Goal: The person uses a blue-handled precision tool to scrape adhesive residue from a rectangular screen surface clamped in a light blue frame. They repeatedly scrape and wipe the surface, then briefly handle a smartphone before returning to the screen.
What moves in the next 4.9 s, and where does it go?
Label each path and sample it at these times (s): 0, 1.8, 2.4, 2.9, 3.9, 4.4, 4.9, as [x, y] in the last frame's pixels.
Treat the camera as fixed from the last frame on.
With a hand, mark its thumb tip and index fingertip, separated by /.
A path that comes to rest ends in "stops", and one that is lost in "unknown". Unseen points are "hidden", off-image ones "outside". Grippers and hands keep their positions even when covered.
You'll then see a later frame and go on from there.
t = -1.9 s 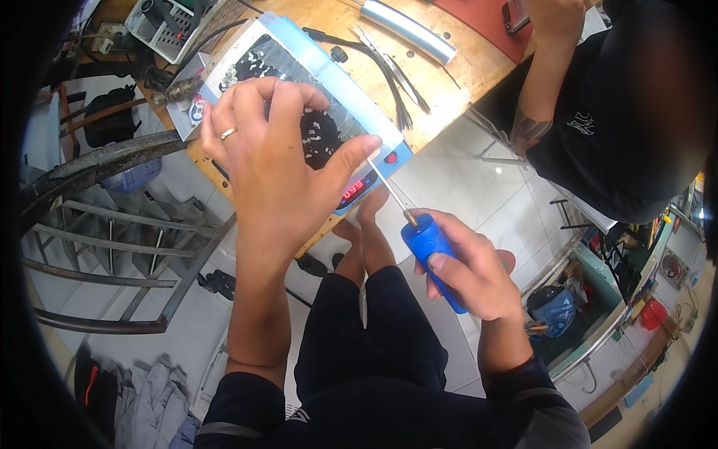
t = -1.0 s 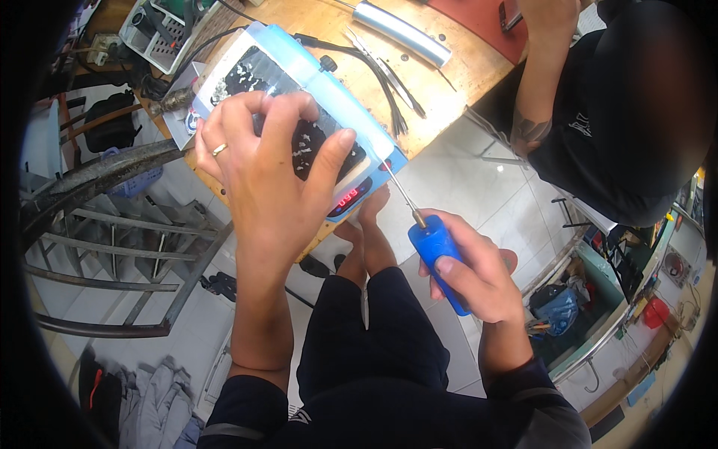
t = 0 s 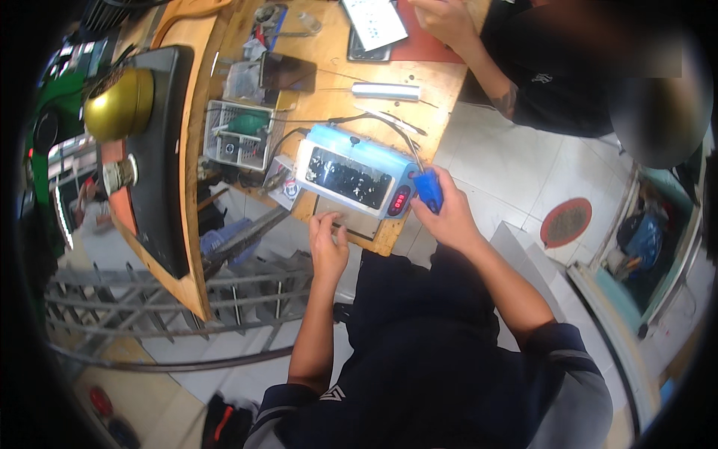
blue-handled precision tool with thin metal rod: [427, 187] [424, 200] [404, 242] [329, 242] [320, 232] stops
left hand: [337, 224]/[338, 219] [312, 170]/[302, 138] [326, 167]/[310, 138] [313, 169]/[325, 155] [314, 167]/[323, 152] [319, 164]/[321, 151] [321, 166]/[320, 150]
right hand: [415, 201]/[425, 168] [406, 197]/[426, 186] [382, 240]/[410, 221] [327, 243]/[331, 219] [316, 234]/[324, 213] stops

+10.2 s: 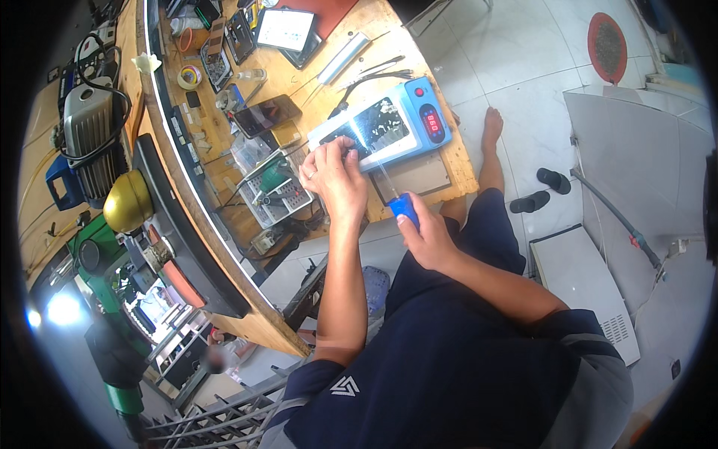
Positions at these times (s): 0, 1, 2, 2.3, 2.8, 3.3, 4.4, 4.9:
blue-handled precision tool with thin metal rod: [403, 209] [405, 210] [413, 205] [411, 199] [411, 202] [416, 201] [423, 201] [414, 197]
left hand: [359, 151]/[348, 144] [360, 148]/[349, 143] [369, 150]/[353, 145] [362, 136]/[353, 141] [355, 136]/[350, 139] [372, 140]/[350, 142] [376, 139]/[351, 143] [370, 135]/[351, 143]
right hand: [400, 220]/[405, 196] [403, 221]/[408, 195] [410, 215]/[414, 190] [408, 208]/[412, 185] [408, 211]/[412, 188] [413, 210]/[418, 187] [419, 211]/[423, 186] [413, 208]/[416, 187]

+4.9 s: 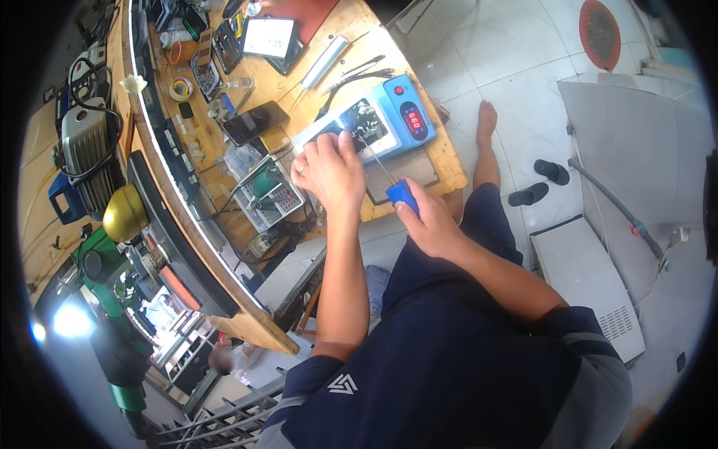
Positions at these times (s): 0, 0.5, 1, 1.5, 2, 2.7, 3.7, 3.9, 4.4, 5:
blue-handled precision tool with thin metal rod: [402, 195] [404, 195] [403, 197] [409, 195] [412, 197] [428, 185] [442, 156] [446, 139] [456, 132] [457, 126]
left hand: [354, 136]/[337, 145] [355, 137]/[338, 144] [359, 135]/[338, 143] [370, 133]/[355, 134] [372, 134]/[354, 131] [379, 134]/[356, 132] [371, 134]/[356, 134] [375, 133]/[358, 134] [369, 134]/[357, 138] [384, 133]/[356, 135]
right hand: [400, 207]/[404, 185] [400, 205]/[404, 182] [401, 207]/[405, 184] [406, 206]/[410, 182] [410, 206]/[413, 182] [427, 194]/[426, 175] [444, 166]/[437, 142] [447, 150]/[439, 130] [461, 140]/[453, 134] [462, 132]/[442, 119]

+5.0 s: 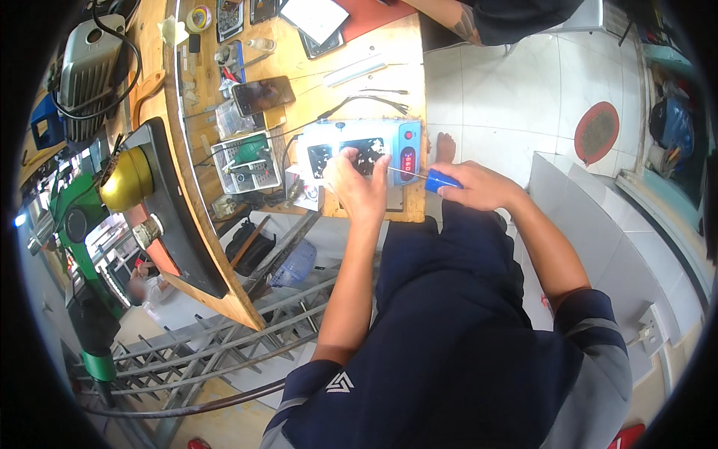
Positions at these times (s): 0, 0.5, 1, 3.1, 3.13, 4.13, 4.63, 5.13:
blue-handled precision tool with thin metal rod: [440, 182] [454, 166] [393, 118] [411, 112] [411, 111] [402, 111] stops
left hand: [378, 159]/[354, 151] [356, 180]/[350, 169] [408, 178]/[380, 153] [424, 154]/[384, 126] [416, 155]/[376, 131] [374, 180]/[332, 172] [375, 170]/[334, 163] [373, 169]/[332, 163]
right hand: [442, 190]/[430, 168] [445, 188]/[442, 160] [385, 140]/[390, 111] [395, 138]/[404, 111] [394, 137]/[404, 110] [381, 138]/[400, 107] stops

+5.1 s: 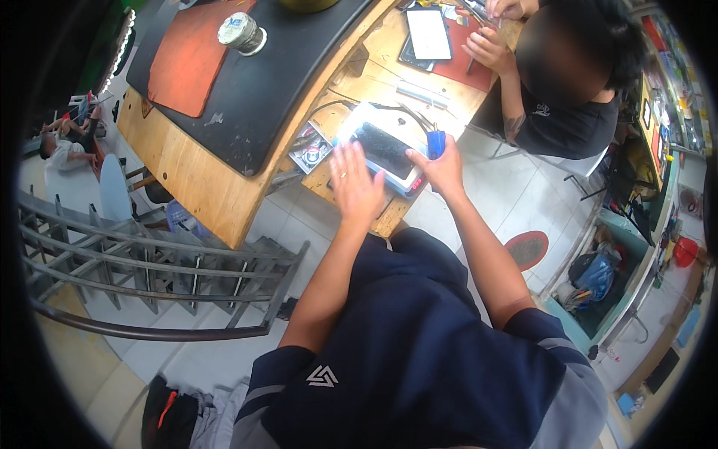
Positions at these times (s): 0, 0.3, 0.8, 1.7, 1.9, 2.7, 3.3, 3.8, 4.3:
blue-handled precision tool with thin metal rod: [435, 144] [435, 143] [434, 144] [434, 144] [434, 144] [459, 221] [489, 261] [513, 248] [551, 231]
left hand: [382, 171]/[354, 144] [394, 171]/[372, 140] [391, 169]/[370, 138] [341, 146]/[315, 122] [392, 172]/[381, 138] [332, 186]/[336, 181] [328, 149]/[331, 132] [335, 232]/[326, 244] [485, 198]/[476, 207]
right hand: [408, 152]/[434, 140] [408, 152]/[434, 140] [407, 152]/[433, 138] [406, 154]/[433, 138] [407, 153]/[433, 140] [447, 223]/[463, 217] [478, 261]/[486, 261] [508, 247]/[517, 246] [550, 233]/[553, 234]

